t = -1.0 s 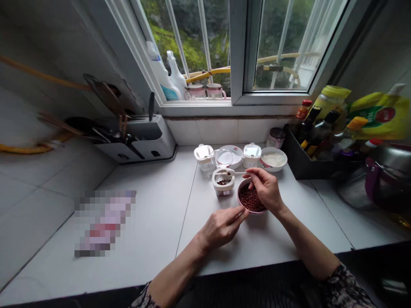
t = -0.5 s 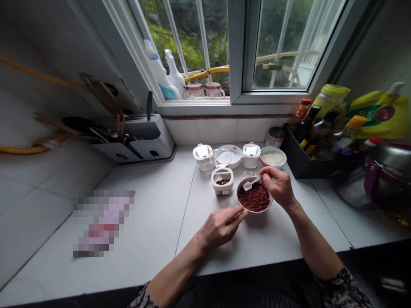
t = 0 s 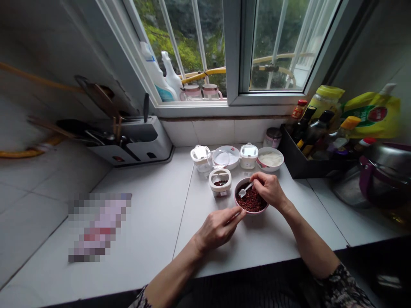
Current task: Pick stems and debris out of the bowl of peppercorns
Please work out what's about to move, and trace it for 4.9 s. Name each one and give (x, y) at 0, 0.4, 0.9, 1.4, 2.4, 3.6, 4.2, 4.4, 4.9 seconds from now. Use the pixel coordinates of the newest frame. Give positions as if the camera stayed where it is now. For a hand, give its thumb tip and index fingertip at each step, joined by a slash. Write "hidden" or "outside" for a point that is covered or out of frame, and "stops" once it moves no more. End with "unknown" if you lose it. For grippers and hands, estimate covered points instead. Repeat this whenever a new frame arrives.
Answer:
small white plastic spoon: (245, 190) (245, 192) (247, 190) (244, 182) (252, 188) (246, 189) (242, 177) (232, 176) (249, 189)
right hand: (255, 180)/(250, 184) (254, 183)/(249, 187) (257, 180)/(252, 182) (255, 174)/(253, 175) (258, 180)/(253, 184) (257, 179)/(252, 182) (253, 172)/(250, 173) (245, 174)/(239, 173) (257, 178)/(252, 183)

